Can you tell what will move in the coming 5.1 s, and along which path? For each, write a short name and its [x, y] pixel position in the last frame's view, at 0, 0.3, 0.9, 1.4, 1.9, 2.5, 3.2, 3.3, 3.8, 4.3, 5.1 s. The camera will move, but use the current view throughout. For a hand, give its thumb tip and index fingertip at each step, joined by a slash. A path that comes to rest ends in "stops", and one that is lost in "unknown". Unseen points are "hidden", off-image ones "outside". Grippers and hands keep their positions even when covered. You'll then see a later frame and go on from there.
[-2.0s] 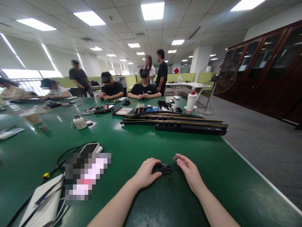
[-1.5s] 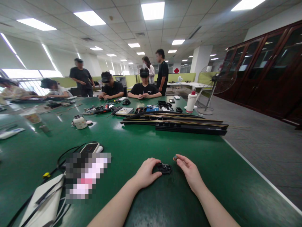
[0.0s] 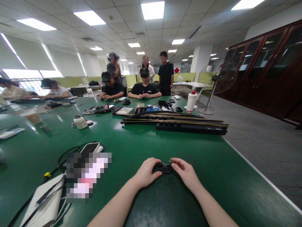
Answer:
small silver USB receiver: [170, 163] [167, 167] [165, 170] stops
right hand: [172, 164]/[170, 160] [169, 168]/[167, 164] [167, 173]/[163, 167] [170, 167]/[166, 162] [173, 165]/[167, 162] [174, 166]/[167, 163] [173, 168]/[167, 164] [173, 168]/[166, 164] [173, 168]/[166, 165] [172, 170]/[165, 166] [167, 173]/[165, 169]

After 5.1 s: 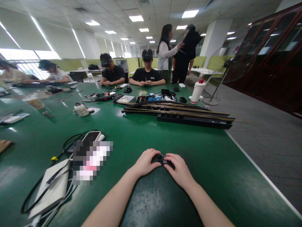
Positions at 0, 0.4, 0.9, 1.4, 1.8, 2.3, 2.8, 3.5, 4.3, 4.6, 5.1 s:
small silver USB receiver: [165, 161] [166, 160] [170, 155] [175, 152] [176, 151] [176, 152] [169, 156] [164, 162] [164, 159] stops
right hand: [166, 165]/[164, 160] [167, 162]/[165, 159] [171, 158]/[171, 154] [175, 155]/[176, 151] [177, 154]/[178, 151] [176, 155]/[177, 150] [171, 159]/[170, 154] [165, 165]/[162, 160] [174, 155]/[171, 153] [175, 156]/[171, 154] [169, 160]/[166, 156]

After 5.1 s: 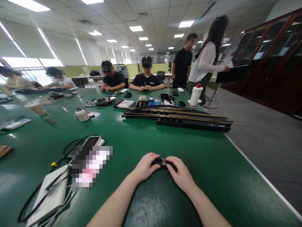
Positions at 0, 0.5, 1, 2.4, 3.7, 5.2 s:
small silver USB receiver: [164, 163] [164, 166] [165, 165] [176, 155] [176, 155] [164, 165]
right hand: [168, 165]/[165, 160] [166, 169]/[163, 164] [166, 168]/[164, 164] [178, 157]/[178, 154] [178, 157]/[178, 153] [168, 165]/[165, 159]

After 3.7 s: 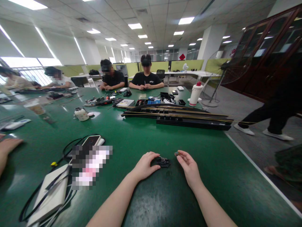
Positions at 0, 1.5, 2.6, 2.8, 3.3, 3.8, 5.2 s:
small silver USB receiver: [176, 154] [164, 163] [164, 161] [164, 161] [165, 165] [166, 164] [174, 155]
right hand: [177, 156]/[178, 152] [167, 164]/[165, 158] [177, 155]/[175, 154] [174, 157]/[172, 155] [165, 168]/[163, 163] [167, 166]/[164, 162] [174, 157]/[175, 154]

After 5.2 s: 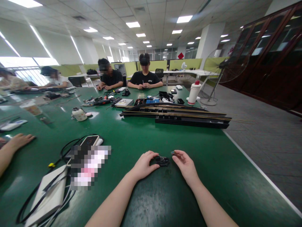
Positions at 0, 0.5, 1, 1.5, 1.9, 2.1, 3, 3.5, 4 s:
small silver USB receiver: [173, 153] [175, 151] [176, 151] [176, 151] [176, 151] [175, 152] [163, 163] [162, 161] [162, 159]
right hand: [173, 156]/[174, 152] [175, 155]/[176, 151] [176, 154]/[177, 151] [176, 154]/[177, 151] [176, 154]/[177, 151] [175, 155]/[176, 151] [165, 165]/[162, 160] [174, 155]/[172, 150] [180, 151]/[177, 150]

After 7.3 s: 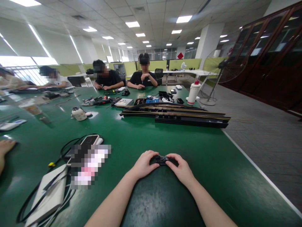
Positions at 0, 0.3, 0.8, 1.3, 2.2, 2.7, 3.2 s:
small silver USB receiver: [167, 159] [169, 156] [173, 152] [175, 150] [175, 151] [173, 152] [165, 160]
right hand: [167, 161]/[166, 158] [169, 158]/[170, 153] [173, 155]/[173, 149] [176, 152]/[176, 148] [175, 153]/[176, 150] [174, 155]/[174, 151] [166, 163]/[163, 157]

